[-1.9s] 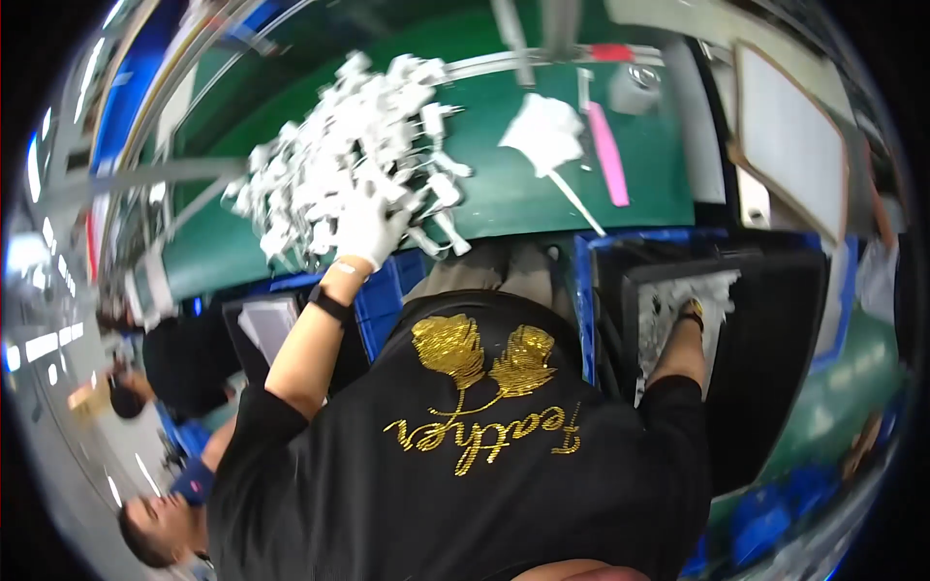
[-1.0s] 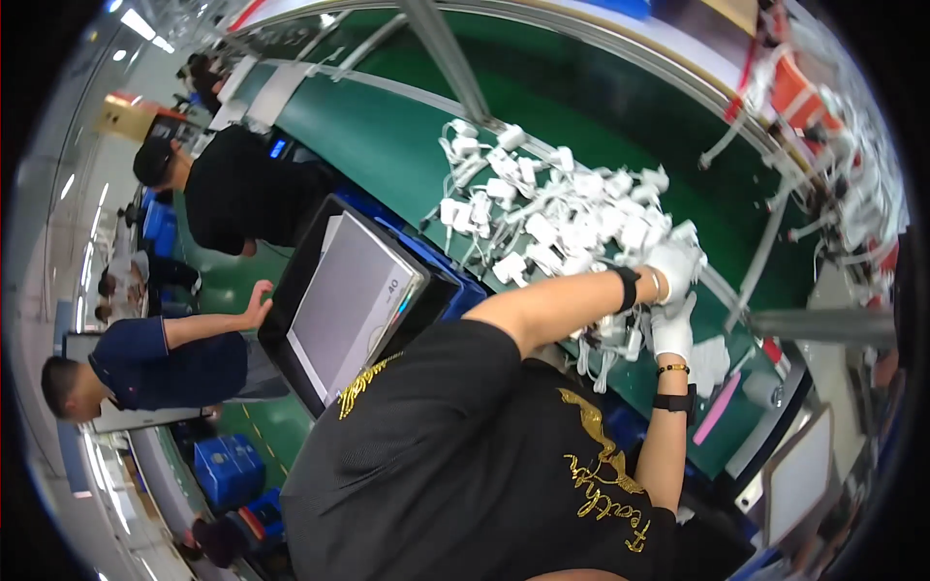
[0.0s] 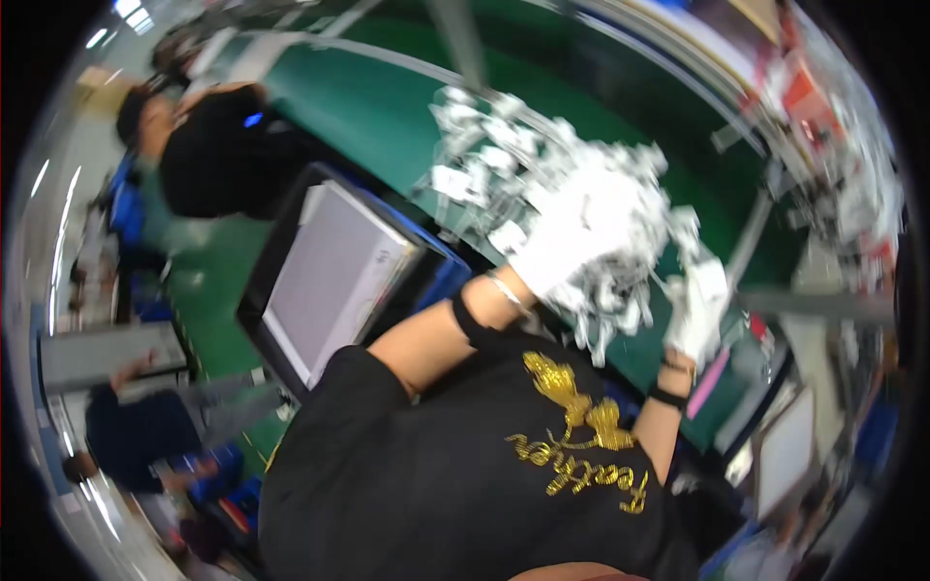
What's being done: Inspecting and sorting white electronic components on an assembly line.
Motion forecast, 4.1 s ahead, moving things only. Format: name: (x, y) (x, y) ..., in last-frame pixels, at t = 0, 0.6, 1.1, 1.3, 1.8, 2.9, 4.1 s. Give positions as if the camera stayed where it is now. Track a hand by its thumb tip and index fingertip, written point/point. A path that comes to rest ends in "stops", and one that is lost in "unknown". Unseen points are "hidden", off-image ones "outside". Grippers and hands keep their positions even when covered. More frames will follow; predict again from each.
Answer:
white power adapter with cord: (607, 211) (619, 250) (617, 276) (617, 277) (624, 291) (629, 272) (613, 304)
white power adapter with cord: (708, 279) (670, 291) (660, 310) (657, 314) (647, 320) (654, 316) (633, 332)
left hand: (623, 233)/(620, 176) (624, 287)/(627, 217) (622, 313)/(629, 245) (622, 319)/(629, 249) (628, 334)/(643, 262) (653, 293)/(649, 264) (631, 330)/(639, 302)
right hand: (689, 272)/(703, 260) (650, 305)/(689, 255) (628, 321)/(672, 280) (627, 324)/(669, 284) (614, 341)/(648, 290) (632, 340)/(668, 291) (620, 354)/(644, 309)

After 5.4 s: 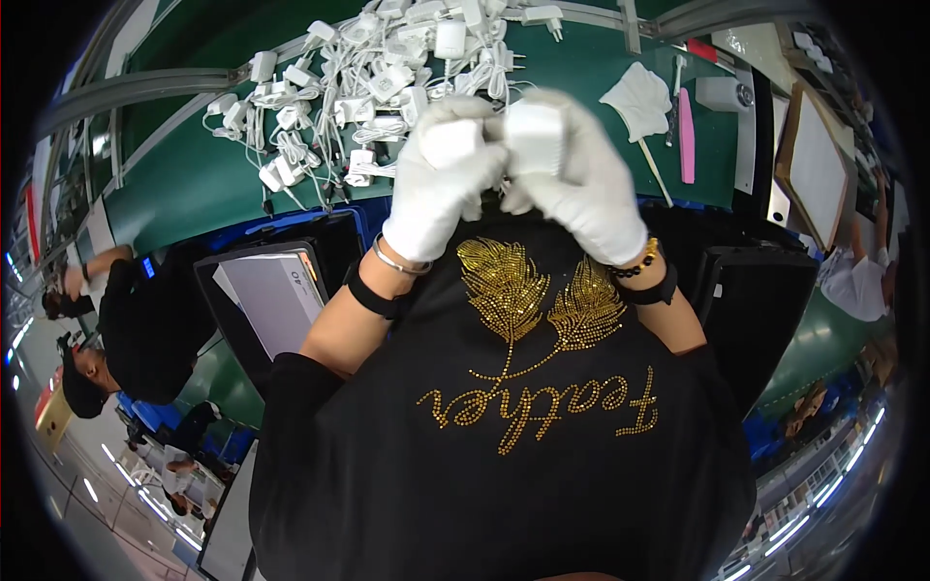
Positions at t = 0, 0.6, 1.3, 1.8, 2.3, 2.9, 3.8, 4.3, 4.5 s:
white power adapter with cord: (449, 142) (459, 113) (626, 85) (664, 119) (705, 120) (734, 125) (778, 144) (765, 141) (729, 116)
white power adapter with cord: (535, 138) (595, 107) (673, 74) (707, 116) (740, 130) (775, 147) (783, 159) (788, 167) (767, 145)
left hand: (499, 156)/(485, 123) (408, 80)/(458, 73) (475, 39)/(462, 15) (489, 10)/outside (498, 67)/(513, 52) (478, 72)/(474, 49) (503, 95)/(506, 56) (601, 130)/(608, 116) (587, 147)/(606, 145)
right hand: (524, 181)/(518, 108) (436, 132)/(468, 43) (710, 74)/(600, 18) (734, 116)/(649, 55) (766, 154)/(712, 88) (776, 165)/(724, 97) (820, 166)/(815, 148) (778, 164)/(782, 130) (735, 139)/(743, 93)

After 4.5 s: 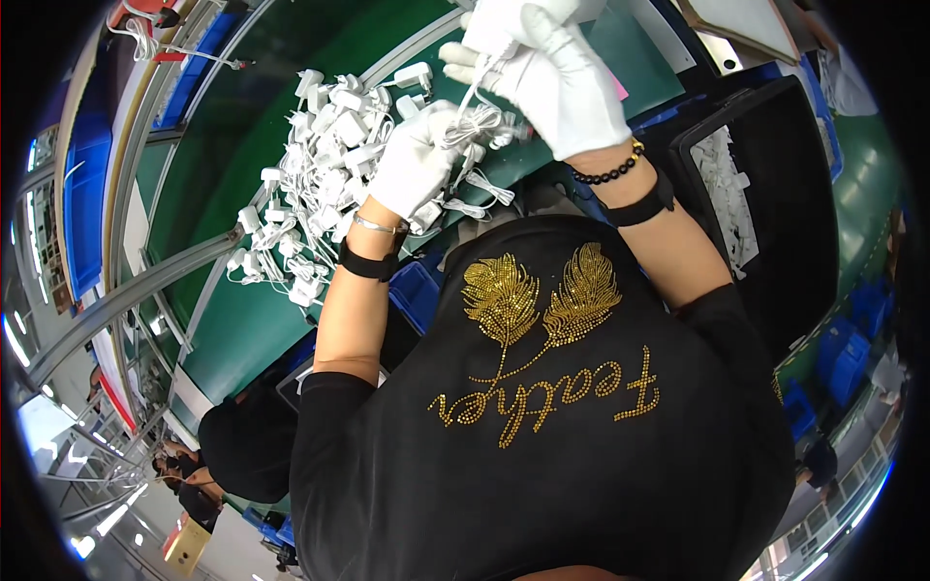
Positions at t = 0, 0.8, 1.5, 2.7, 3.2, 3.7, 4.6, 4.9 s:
white power adapter with cord: hidden hidden hidden (356, 157) (347, 172) (376, 195) (361, 206) (387, 164)
white power adapter with cord: hidden hidden hidden (408, 100) (389, 130) (414, 151) (414, 166) (459, 123)
left hand: (471, 143)/(484, 130) (422, 135)/(420, 126) (453, 182)/(450, 171) (374, 157)/(367, 159) (375, 190)/(306, 156) (414, 216)/(360, 166) (306, 188)/(339, 176) (330, 161)/(375, 119)

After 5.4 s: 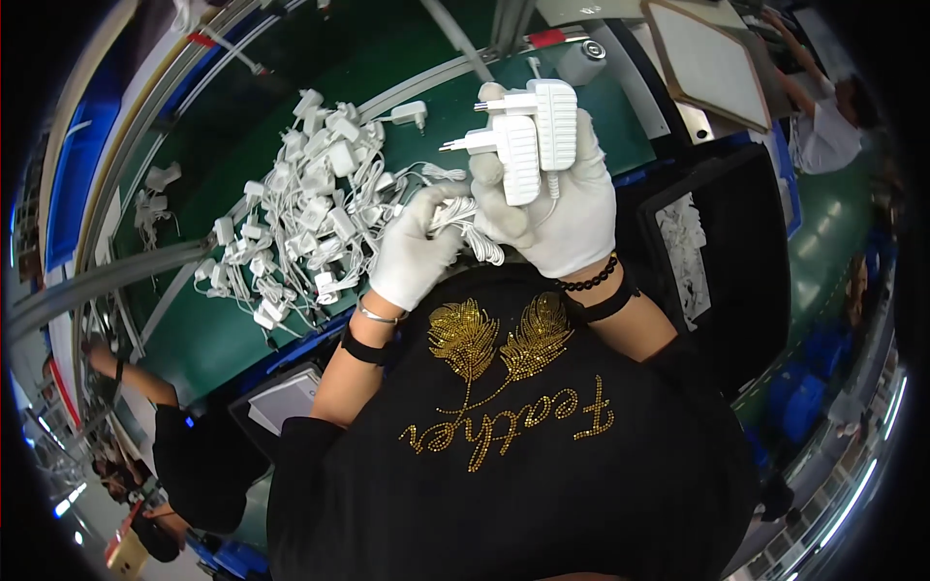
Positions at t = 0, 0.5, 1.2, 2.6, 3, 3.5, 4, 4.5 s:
white power adapter with cord: (517, 158) (865, 301) hidden hidden hidden hidden hidden hidden
white power adapter with cord: (555, 123) (880, 324) hidden hidden hidden hidden hidden hidden
white power adapter with cord: hidden hidden hidden hidden (312, 156) (342, 208) (363, 225) (346, 241)
white power adapter with cord: hidden hidden hidden (350, 110) (391, 113) (370, 170) (396, 193) (400, 194)
left hand: (464, 232)/(453, 176) (648, 188)/(678, 158) (580, 205)/(574, 193) (367, 148)/(342, 147) (327, 150)/(296, 131) (375, 223)/(324, 173) (400, 248)/(350, 191) (385, 254)/(345, 210)
right hand: (588, 107)/(486, 94) (866, 373)/(875, 309) (682, 257)/(688, 253) (343, 129)/(358, 93) (376, 136)/(391, 96) (376, 210)/(364, 121) (396, 239)/(376, 169) (395, 247)/(377, 174)

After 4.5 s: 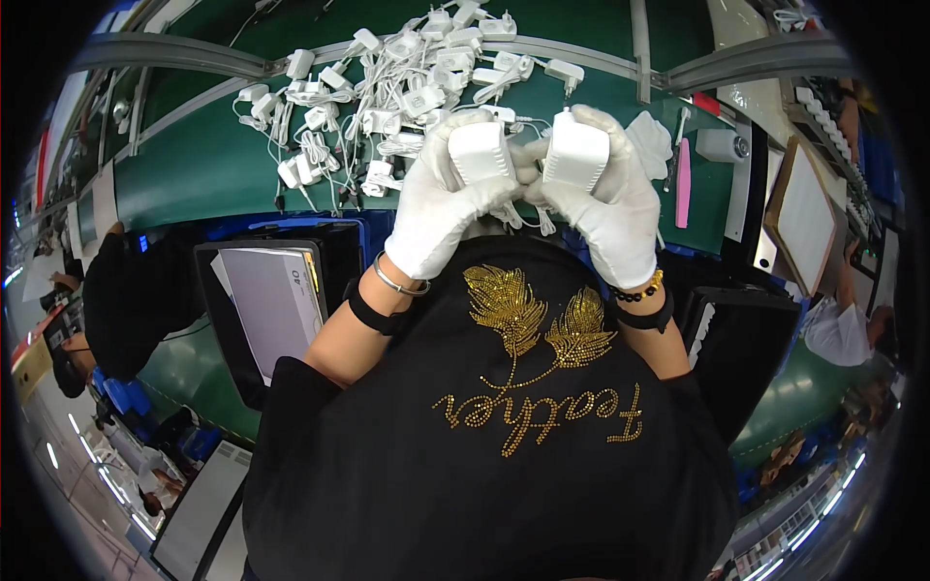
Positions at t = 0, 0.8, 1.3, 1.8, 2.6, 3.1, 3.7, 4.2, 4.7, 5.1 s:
white power adapter with cord: (481, 154) (608, 112) (631, 193) (726, 254) (747, 466) (744, 380) (695, 385) hidden hidden hidden
white power adapter with cord: (575, 154) (643, 100) (668, 194) (756, 250) (755, 478) (753, 388) (702, 393) hidden hidden hidden
bunch of white power adapters: hidden outside outside outside (463, 87) hidden hidden hidden hidden hidden
left hand: (518, 195)/(495, 123) outside outside outside (475, 128)/(472, 107) (692, 223)/(693, 196) (717, 317)/(712, 309) (660, 255)/(649, 243) (541, 75)/(532, 51) (512, 88)/(496, 59)
right hand: (541, 198)/(559, 117) (675, 103)/(614, 67) (700, 206)/(654, 157) (775, 264)/(727, 192) (756, 492)/(761, 468) (758, 401)/(758, 376) (709, 401)/(706, 383) (658, 355)/(661, 360) (764, 358)/(767, 353) (614, 120)/(618, 102)

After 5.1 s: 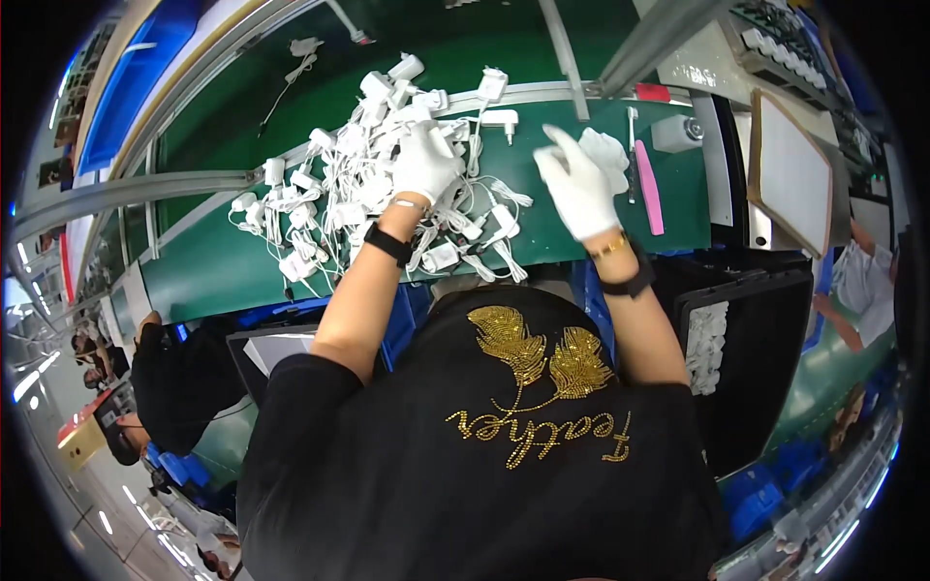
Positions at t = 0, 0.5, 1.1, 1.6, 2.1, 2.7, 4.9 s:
white power adapter with cord: (433, 142) (329, 194) (371, 209) (427, 220) (446, 235) (460, 220) (611, 215)
white power adapter with cord: (493, 84) (490, 69) (439, 163) (460, 198) (486, 223) (513, 205) (655, 197)
left hand: (451, 151)/(430, 127) (338, 202)/(336, 176) (406, 229)/(362, 158) (462, 258)/(410, 168) (472, 268)/(439, 193) (487, 250)/(453, 183) (372, 26)/(368, 17)
right hand: (541, 156)/(545, 134) (478, 89)/(503, 65) (478, 178)/(442, 145) (470, 239)/(483, 140) (486, 263)/(483, 171) (501, 247)/(510, 178) (693, 210)/(607, 151)

